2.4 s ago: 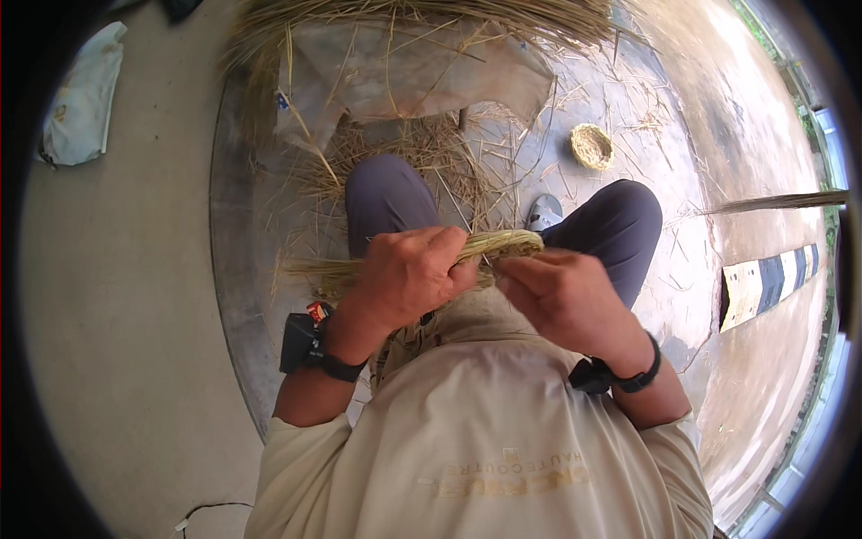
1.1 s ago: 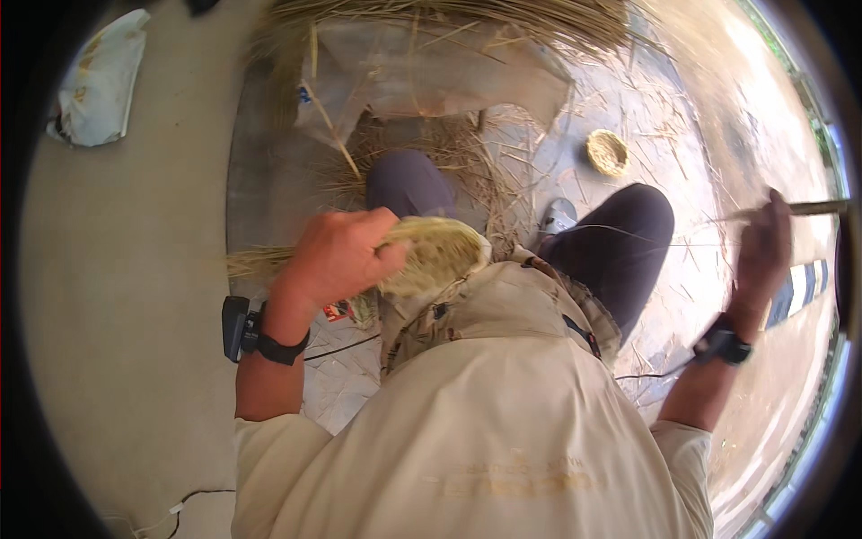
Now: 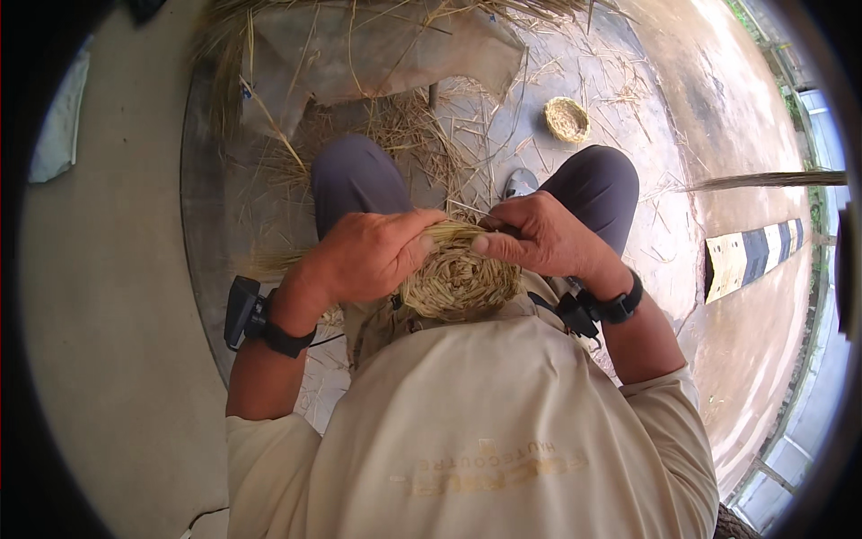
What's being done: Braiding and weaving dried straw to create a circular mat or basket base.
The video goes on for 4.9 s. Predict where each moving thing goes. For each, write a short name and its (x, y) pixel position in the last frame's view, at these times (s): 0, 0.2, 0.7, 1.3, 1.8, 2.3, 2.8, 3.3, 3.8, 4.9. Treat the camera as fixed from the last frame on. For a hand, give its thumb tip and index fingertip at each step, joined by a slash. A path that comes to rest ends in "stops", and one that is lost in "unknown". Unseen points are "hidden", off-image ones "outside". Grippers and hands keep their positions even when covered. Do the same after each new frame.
coiled straw basket base with loose straw tail: (458, 272) (459, 275) (460, 280) (438, 232) (444, 212) (452, 213) (446, 216) (449, 225) (462, 249) (437, 271)
long metal needle with thread: (469, 209) (481, 211) (511, 208) (547, 204) (470, 225) (456, 230) (432, 221) (413, 162) (434, 152) (486, 226)
left hand: (426, 245)/(437, 216) (416, 246)/(416, 233) (436, 241)/(429, 228) (400, 210)/(384, 219) (406, 200)/(399, 200) (414, 206)/(406, 201) (414, 216)/(405, 210) (427, 229)/(420, 214) (439, 251)/(434, 239) (399, 245)/(423, 206)
right hand: (478, 237)/(503, 239) (484, 252)/(508, 247) (443, 222)/(418, 214) (592, 207)/(572, 195) (506, 252)/(497, 244) (470, 252)/(464, 246) (442, 233)/(442, 249) (481, 197)/(483, 202) (446, 160)/(445, 162) (501, 238)/(492, 247)

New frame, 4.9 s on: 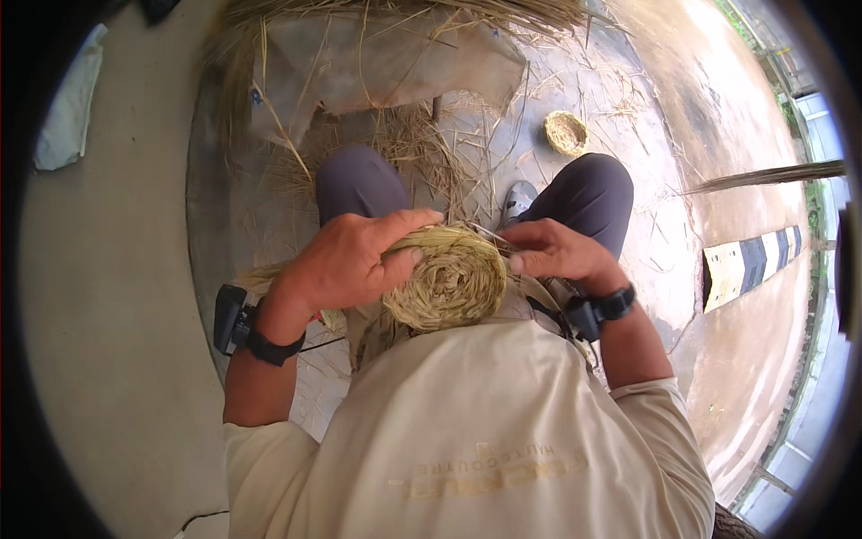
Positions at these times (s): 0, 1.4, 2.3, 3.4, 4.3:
coiled straw basket base with loose straw tail: (444, 278) (457, 283) (390, 201) (450, 214) (457, 254)
long metal needle with thread: (490, 234) hidden (675, 176) (434, 228) (443, 213)
left hand: (408, 253)/(431, 215) (425, 245)/(423, 231) (349, 193)/(343, 202) (417, 229)/(410, 216) (439, 258)/(435, 246)
right hand: (504, 246)/(496, 256) (437, 230)/(412, 221) (681, 202)/(667, 190) (445, 243)/(446, 245) (435, 177)/(447, 185)

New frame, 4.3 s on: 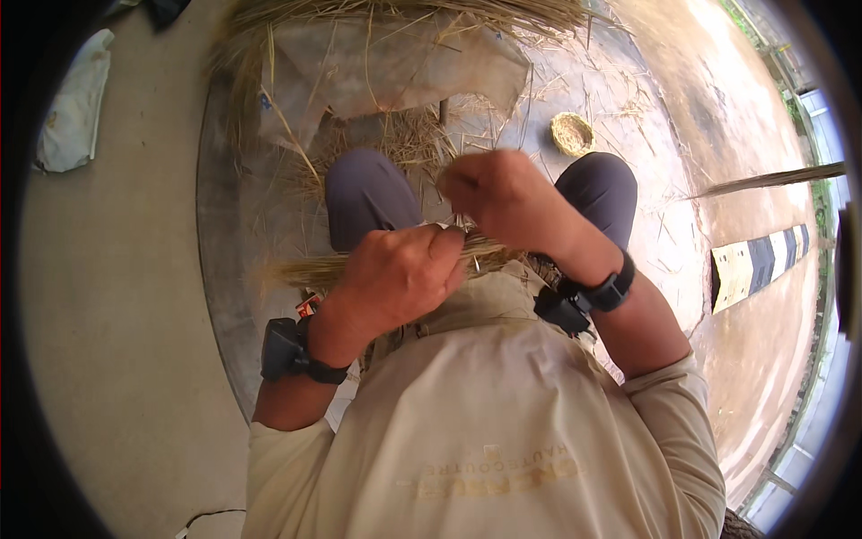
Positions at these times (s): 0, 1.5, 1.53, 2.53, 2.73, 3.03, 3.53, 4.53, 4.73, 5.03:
coiled straw basket base with loose straw tail: (469, 256) (460, 277) (461, 277) (471, 275) (473, 248) (464, 250) (398, 206) (452, 222) (453, 220) (443, 221)
long metal needle with thread: (455, 216) hidden hidden hidden (378, 378) (415, 352) (718, 187) (447, 251) (440, 234) (442, 241)
left hand: (451, 260)/(447, 248) (427, 249)/(452, 213) (428, 248)/(453, 213) (430, 247)/(429, 238) (425, 254)/(431, 233) (428, 245)/(423, 236) (357, 198)/(354, 204) (422, 224)/(406, 224) (431, 234)/(416, 228) (414, 228)/(406, 215)
right hand: (446, 180)/(458, 187) (529, 218)/(530, 236) (528, 188)/(518, 213) (523, 116)/(488, 125) (408, 326)/(388, 315) (434, 340)/(411, 327) (714, 207)/(701, 195) (464, 258)/(455, 254) (452, 249)/(451, 251) (464, 277)/(465, 279)

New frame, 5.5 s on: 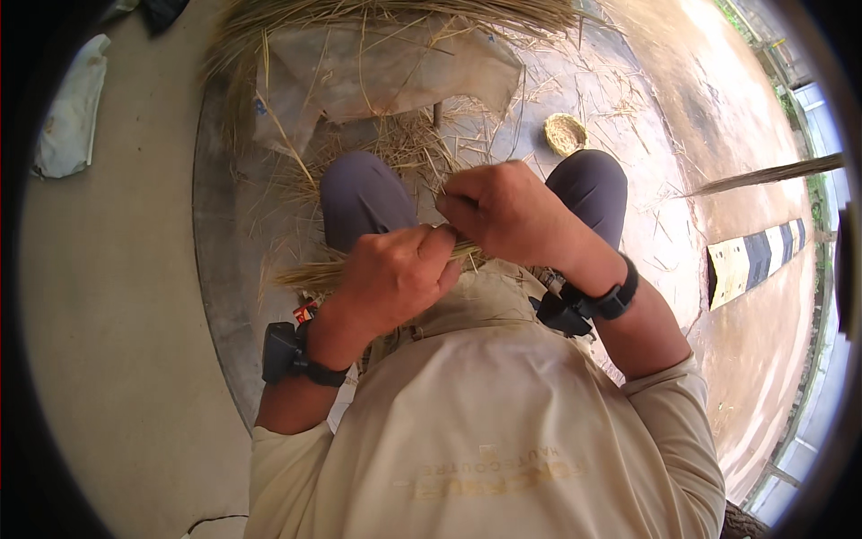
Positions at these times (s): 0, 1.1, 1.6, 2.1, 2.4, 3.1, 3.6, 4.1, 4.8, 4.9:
coiled straw basket base with loose straw tail: (462, 256) (361, 272) (455, 277) (458, 280) (454, 279) (470, 241) (450, 253) (411, 214) (439, 227) (443, 227)
long metal needle with thread: (440, 189) hidden (515, 247) (478, 225) (454, 212) (423, 356) hidden hidden (437, 244) (435, 236)
left hand: (447, 261)/(442, 247) (328, 264)/(312, 259) (414, 255)/(439, 214) (435, 255)/(456, 218) (407, 251)/(413, 236) (433, 253)/(435, 235) (411, 225)/(403, 233) (368, 203)/(366, 204) (406, 223)/(398, 213) (416, 231)/(409, 219)
right hand: (448, 204)/(456, 204) (732, 138)/(726, 129) (518, 249)/(508, 249) (497, 160)/(487, 183) (468, 250)/(482, 246) (409, 304)/(389, 293) (550, 250)/(537, 247) (600, 219)/(588, 209) (454, 259)/(452, 257) (447, 247)/(445, 246)

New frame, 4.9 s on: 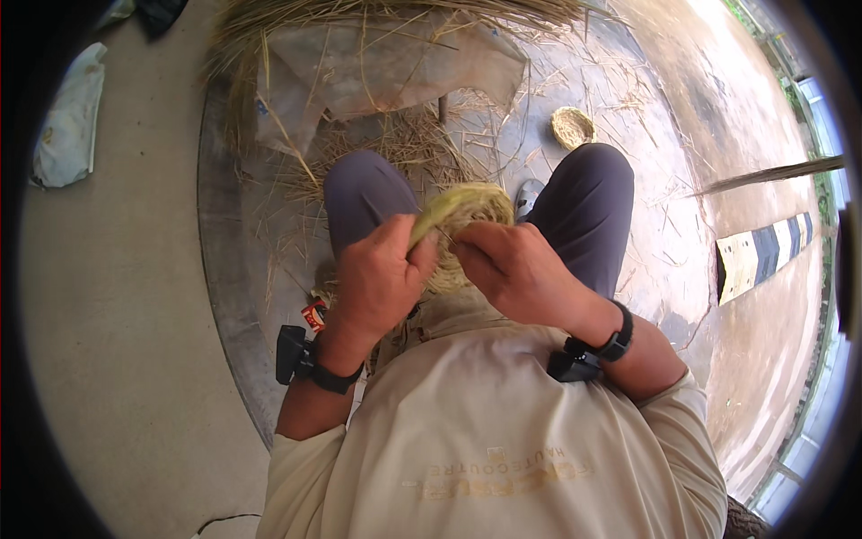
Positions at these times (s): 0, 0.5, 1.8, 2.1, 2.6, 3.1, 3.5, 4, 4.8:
coiled straw basket base with loose straw tail: (457, 229) (458, 230) (427, 276) (453, 284) (462, 287) (468, 286) (472, 298) (446, 270) (438, 233)
long metal needle with thread: (448, 240) (422, 201) hidden (492, 221) (497, 217) (502, 212) (497, 249) (489, 308) (445, 246)
left hand: (429, 235)/(421, 222) (425, 236)/(422, 213) (389, 258)/(385, 237) (421, 257)/(439, 213) (436, 254)/(457, 221) (424, 256)/(426, 246) (443, 260)/(448, 234) (418, 236)/(410, 239) (400, 222)/(393, 222)
right hand: (461, 251)/(459, 250) (469, 257)/(472, 257) (592, 172)/(569, 143) (507, 249)/(493, 251) (504, 156)/(494, 187) (499, 256)/(514, 261) (447, 234)/(424, 237) (502, 283)/(485, 272) (468, 262)/(457, 255)

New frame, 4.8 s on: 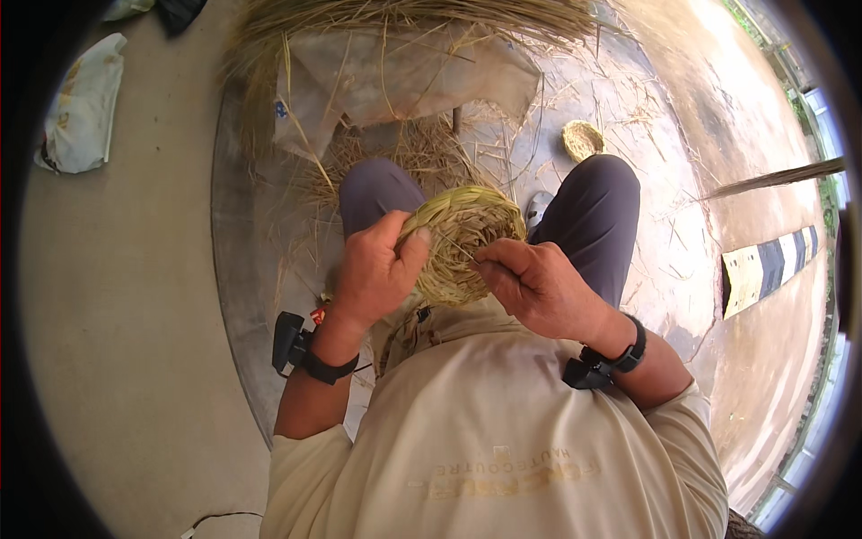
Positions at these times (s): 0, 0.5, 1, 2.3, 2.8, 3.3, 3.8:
coiled straw basket base with loose straw tail: (461, 243) (466, 233) (468, 237) (478, 272) (415, 277) (475, 291) (481, 289)
long metal needle with thread: (469, 255) (467, 257) (447, 243) hidden hidden (532, 233) hidden
left hand: (425, 230)/(417, 230) (434, 236)/(424, 225) (437, 246)/(432, 235) (450, 271)/(442, 258) (377, 265)/(380, 242) (439, 259)/(467, 225) (452, 267)/(472, 231)
right hand: (490, 271)/(479, 264) (484, 280)/(479, 276) (455, 249)/(454, 259) (514, 150)/(490, 150) (687, 127)/(675, 108) (543, 263)/(540, 269) (517, 191)/(509, 211)

